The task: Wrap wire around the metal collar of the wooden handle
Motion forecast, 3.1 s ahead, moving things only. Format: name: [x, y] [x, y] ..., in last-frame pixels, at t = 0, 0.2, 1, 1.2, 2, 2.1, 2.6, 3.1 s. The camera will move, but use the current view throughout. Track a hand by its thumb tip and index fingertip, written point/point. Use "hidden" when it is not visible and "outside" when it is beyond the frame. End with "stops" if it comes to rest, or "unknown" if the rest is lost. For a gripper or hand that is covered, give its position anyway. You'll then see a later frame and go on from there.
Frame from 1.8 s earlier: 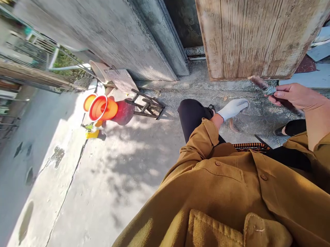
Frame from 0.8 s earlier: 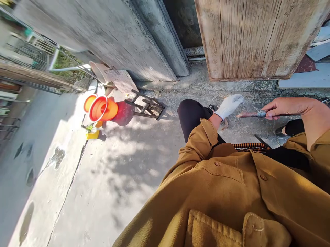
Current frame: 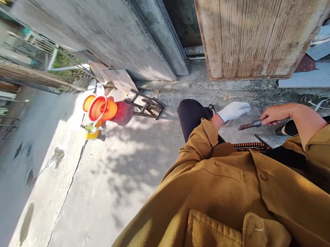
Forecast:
wooden handle with wire-wrapped metal collar: [259, 123] [274, 93] [257, 122] [264, 102] [257, 121] [256, 119] [265, 93] [260, 120]
left hand: [248, 109]/[249, 112] [247, 102]/[248, 107] [246, 106]/[247, 109] [247, 104]/[248, 109] [245, 105]/[247, 106] [244, 105]/[245, 108] [251, 110]/[251, 114] [258, 109]/[255, 112]
right hand: [258, 127]/[268, 125] [269, 98]/[273, 102] [258, 126]/[267, 125] [262, 107]/[268, 109] [258, 126]/[266, 124] [258, 121]/[265, 121] [260, 96]/[266, 100] [261, 125]/[268, 125]

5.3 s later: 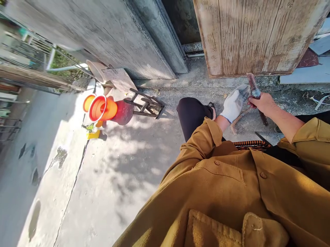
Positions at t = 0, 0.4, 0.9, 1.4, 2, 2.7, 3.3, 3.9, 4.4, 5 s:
wooden handle with wire-wrapped metal collar: [256, 95] [255, 96] [257, 94] [259, 93] [265, 90] [259, 93] [258, 91] stops
right hand: [247, 100]/[249, 100] [246, 100]/[249, 99] [242, 98]/[246, 98] [246, 94]/[249, 93] [250, 90]/[254, 92] [244, 100]/[249, 97] [245, 99]/[250, 93] [245, 100]/[247, 99] [249, 97]/[249, 97] [247, 97]/[250, 98]

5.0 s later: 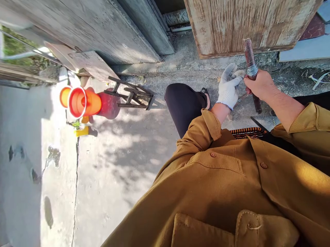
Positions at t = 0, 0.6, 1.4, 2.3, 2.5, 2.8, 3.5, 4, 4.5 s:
wooden handle with wire-wrapped metal collar: [253, 73] [263, 70] [293, 44] [278, 56] [276, 57] [272, 55] [288, 38] [263, 95] [282, 46]
left hand: [221, 71]/[230, 63] [217, 70]/[220, 53] [261, 64]/[258, 71] [250, 69]/[250, 74] [254, 67]/[253, 73] [260, 70]/[253, 76] [259, 64]/[251, 71] [251, 81]/[249, 82] [256, 79]/[252, 83]
right hand: [242, 81]/[246, 82] [247, 74]/[254, 72] [269, 47]/[275, 52] unknown

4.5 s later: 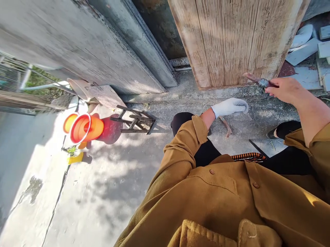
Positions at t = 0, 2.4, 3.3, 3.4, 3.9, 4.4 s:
wooden handle with wire-wrapped metal collar: [265, 84] [257, 120] [254, 117] [254, 122] [273, 77] [256, 116]
left hand: [248, 111]/[246, 114] [242, 103]/[243, 107] [240, 103]/[239, 108] [240, 102]/[239, 107] [253, 113]/[245, 116] [245, 104]/[240, 108]
right hand: [263, 91]/[265, 92] [262, 120]/[267, 119] [258, 122]/[262, 121] [258, 126]/[261, 126] [267, 82]/[268, 86] [260, 120]/[256, 120]

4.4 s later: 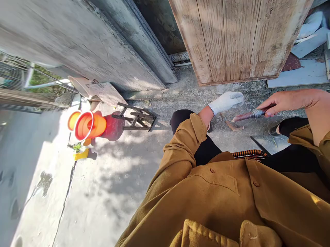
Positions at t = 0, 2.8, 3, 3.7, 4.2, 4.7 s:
wooden handle with wire-wrapped metal collar: [258, 113] hidden [276, 75] [258, 106] [277, 71] [256, 116]
left hand: [246, 100]/[241, 104] [244, 97]/[239, 103] [247, 100]/[243, 105] [244, 93]/[238, 99] [252, 104]/[248, 109] [250, 104]/[245, 107]

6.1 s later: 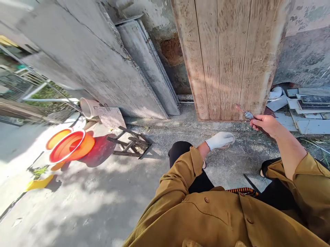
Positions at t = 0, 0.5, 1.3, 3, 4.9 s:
wooden handle with wire-wrapped metal collar: [250, 117] [244, 131] [245, 140] [261, 117] [256, 122]
left hand: [235, 140]/[232, 144] [232, 123]/[229, 126] [234, 122]/[232, 125] [242, 125]/[236, 130] [243, 130]/[239, 132]
right hand: [246, 121]/[249, 125] [247, 135]/[245, 136] [249, 142]/[253, 142] [262, 123]/[265, 125] [258, 126]/[261, 129]

